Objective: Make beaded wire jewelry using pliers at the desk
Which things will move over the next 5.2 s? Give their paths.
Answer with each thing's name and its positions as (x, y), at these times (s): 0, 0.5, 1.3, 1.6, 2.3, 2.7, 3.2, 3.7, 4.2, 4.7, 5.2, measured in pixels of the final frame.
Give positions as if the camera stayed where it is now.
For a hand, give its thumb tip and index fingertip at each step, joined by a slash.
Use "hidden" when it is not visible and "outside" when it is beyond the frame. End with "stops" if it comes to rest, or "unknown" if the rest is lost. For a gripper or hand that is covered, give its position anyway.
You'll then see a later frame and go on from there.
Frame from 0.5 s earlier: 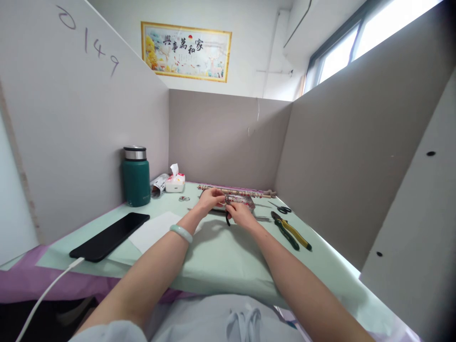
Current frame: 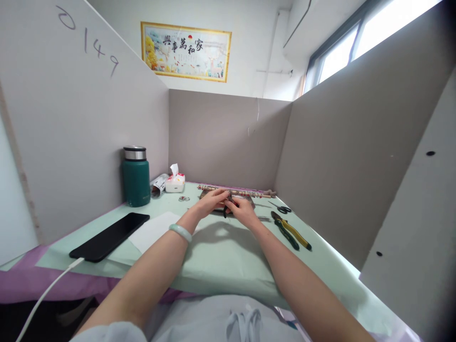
small black-handled pliers: (227, 206) (226, 206) (227, 212) (228, 222) stops
left hand: (229, 193)/(232, 195) (230, 192)/(235, 209) (232, 196)/(231, 197) (226, 190)/(223, 193) (230, 196)/(229, 200) (230, 198)/(228, 195) (227, 200)/(228, 193) (223, 184)/(233, 191) (218, 180)/(232, 189) (218, 181)/(234, 189) (218, 181)/(236, 190)
right hand: (226, 201)/(226, 209) (226, 200)/(230, 210) (225, 206)/(231, 215) (222, 213)/(230, 222) (230, 199)/(230, 202) (231, 201)/(232, 205) (231, 201)/(229, 205) (226, 204)/(224, 202) (227, 204)/(225, 199) (227, 205)/(225, 199) (226, 208)/(221, 201)

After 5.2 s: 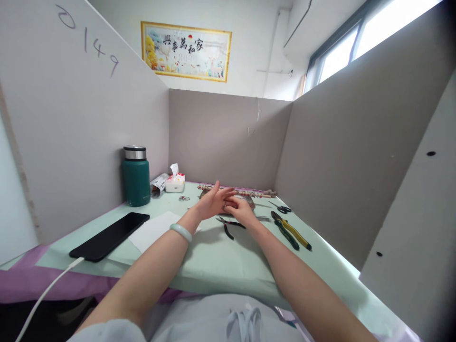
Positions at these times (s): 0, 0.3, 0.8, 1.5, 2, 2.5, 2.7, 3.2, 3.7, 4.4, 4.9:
left hand: (218, 181)/(236, 190) (217, 180)/(236, 189) (217, 180)/(236, 189) (226, 187)/(229, 193) (229, 202)/(228, 198) stops
right hand: (226, 208)/(221, 201) (225, 209)/(221, 202) (226, 208)/(223, 201) (228, 205)/(226, 199) (229, 203)/(226, 202) (228, 202)/(228, 202) stops

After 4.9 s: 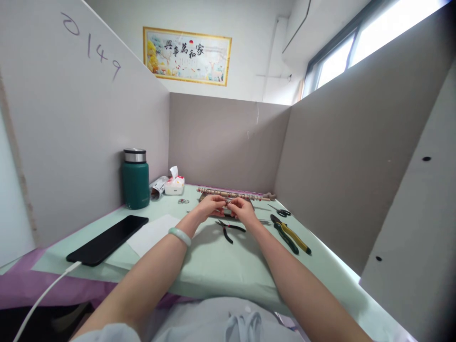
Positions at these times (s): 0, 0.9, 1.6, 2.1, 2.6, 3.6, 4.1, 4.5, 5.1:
small black-handled pliers: (227, 228) (227, 228) (227, 228) (226, 227) (226, 226) (229, 199) (237, 199) (233, 205) (233, 205)
left hand: (229, 203)/(227, 203) (231, 205)/(228, 204) (228, 202)/(227, 201) (222, 199)/(220, 196) (221, 197)/(220, 196) (225, 194)/(226, 198) stops
right hand: (228, 205)/(229, 206) (228, 205)/(230, 206) (227, 205)/(228, 206) (223, 222)/(227, 219) (224, 230)/(226, 224) (224, 200)/(224, 197) (236, 193)/(230, 198) (229, 205)/(228, 209) (230, 206)/(229, 210)

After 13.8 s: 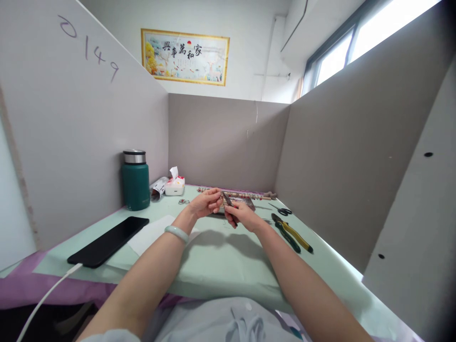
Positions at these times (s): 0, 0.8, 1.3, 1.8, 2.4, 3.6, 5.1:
right hand: (224, 207)/(228, 215) (229, 205)/(228, 211) (229, 205)/(229, 210) (230, 204)/(231, 211) (231, 206)/(232, 210) (232, 206)/(233, 207) (229, 203)/(231, 210)

